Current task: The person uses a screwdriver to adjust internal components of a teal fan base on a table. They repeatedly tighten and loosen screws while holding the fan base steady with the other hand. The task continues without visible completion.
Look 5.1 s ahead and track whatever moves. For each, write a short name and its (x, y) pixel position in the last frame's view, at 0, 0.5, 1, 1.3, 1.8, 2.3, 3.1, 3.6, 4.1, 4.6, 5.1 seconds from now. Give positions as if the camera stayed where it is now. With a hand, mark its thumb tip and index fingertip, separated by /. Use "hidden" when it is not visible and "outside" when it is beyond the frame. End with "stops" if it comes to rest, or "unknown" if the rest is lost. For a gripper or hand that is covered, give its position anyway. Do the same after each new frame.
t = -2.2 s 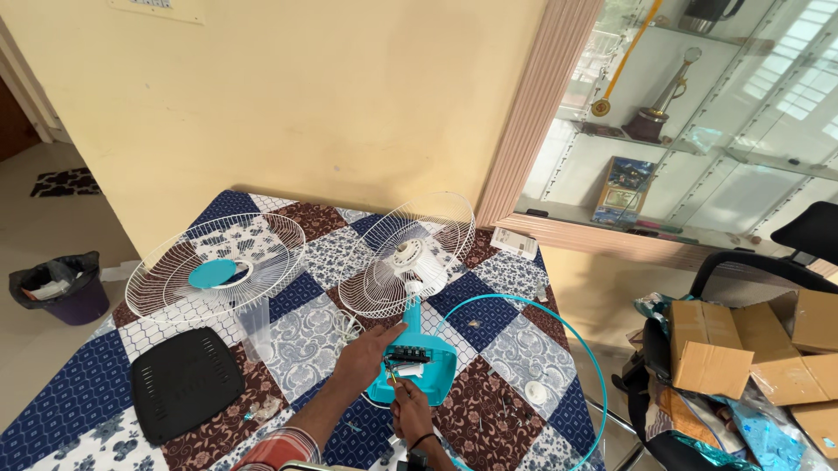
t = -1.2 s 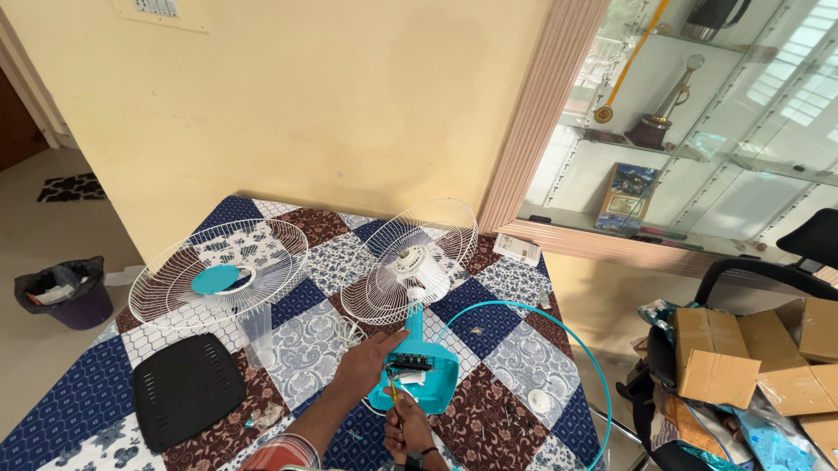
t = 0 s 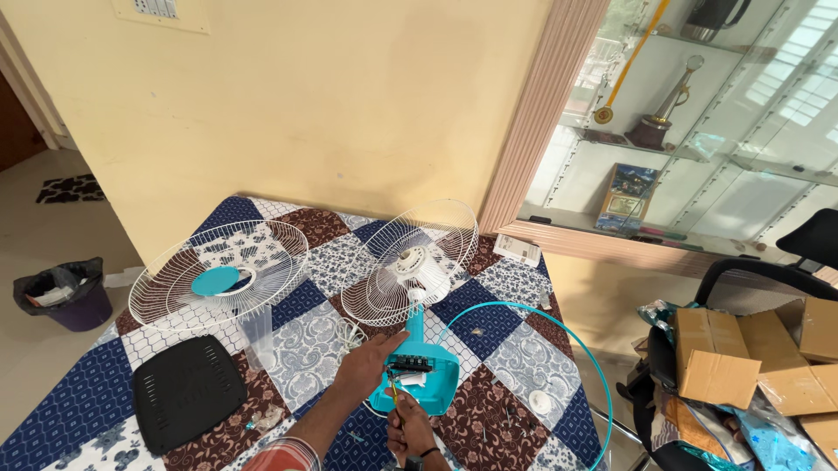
right hand: (402, 395)/(387, 390) (400, 397)/(387, 392) (389, 397)/(384, 389) (383, 397)/(387, 391) (390, 392)/(378, 397) (391, 395)/(378, 400) (386, 396)/(392, 395) (395, 396)/(381, 397) (382, 400)/(386, 392) (389, 394)/(392, 389) (402, 381)/(390, 383)

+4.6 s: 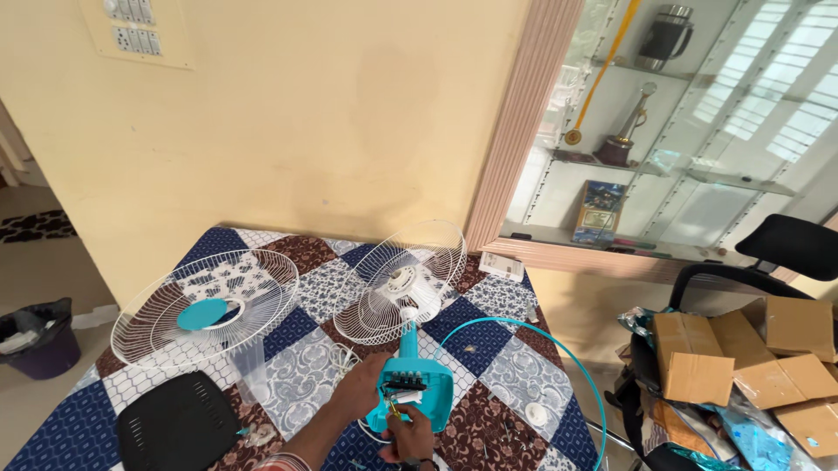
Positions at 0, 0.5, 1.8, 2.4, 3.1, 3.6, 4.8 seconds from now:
left hand: (374, 385)/(390, 355) (369, 388)/(388, 347) (365, 392)/(379, 351) (376, 402)/(375, 396) (382, 411)/(384, 386) (380, 411)/(383, 385) (381, 399)/(384, 385)
right hand: (391, 416)/(392, 411) (402, 401)/(390, 405) (387, 413)/(386, 418) (395, 422)/(391, 415) stops

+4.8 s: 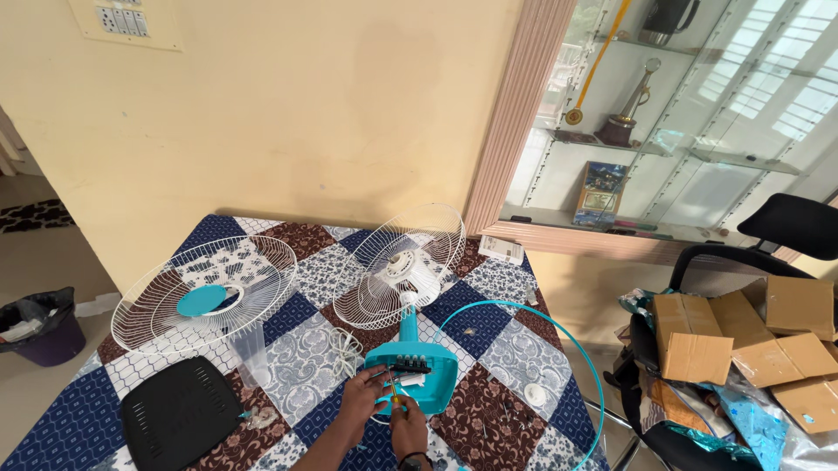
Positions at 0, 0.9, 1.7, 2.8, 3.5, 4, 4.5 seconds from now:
left hand: (381, 382)/(384, 369) (382, 385)/(387, 367) (381, 383)/(391, 366) (375, 362)/(402, 336) (372, 364)/(397, 337) (372, 368)/(399, 337) (380, 367)/(398, 336)
right hand: (395, 400)/(393, 394) (386, 400)/(393, 393) (396, 411)/(386, 403) (392, 405)/(395, 397) (396, 405)/(394, 399) (409, 395)/(410, 392) (401, 404)/(402, 403)

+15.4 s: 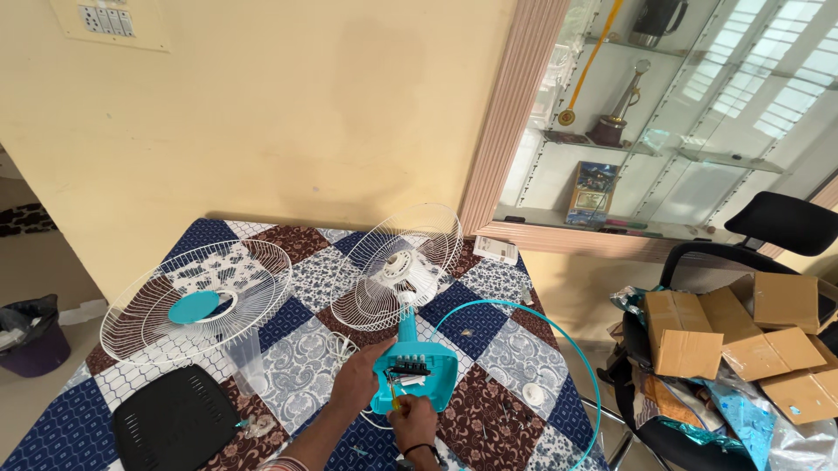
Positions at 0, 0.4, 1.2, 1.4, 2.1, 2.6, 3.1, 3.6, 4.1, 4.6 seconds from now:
yellow-handled screwdriver: (395, 402) (401, 398) (390, 403) (395, 401) (395, 399) (392, 397) (392, 397) (391, 401) (402, 404) (494, 438)
left hand: (368, 373)/(392, 338) (367, 375)/(391, 338) (367, 374)/(391, 338) (368, 374)/(393, 338) (368, 374)/(391, 337) (367, 376)/(390, 340) (366, 374)/(391, 339) (366, 374)/(391, 339) (365, 375)/(390, 337) (366, 411)/(349, 387)
right hand: (390, 413)/(399, 402) (400, 411)/(410, 400) (385, 403)/(385, 401) (386, 407)/(395, 402) (387, 406)/(396, 399) (394, 394)/(394, 399) (388, 401)/(393, 403) (385, 398)/(383, 401) (393, 410)/(398, 404) (491, 439)/(500, 443)

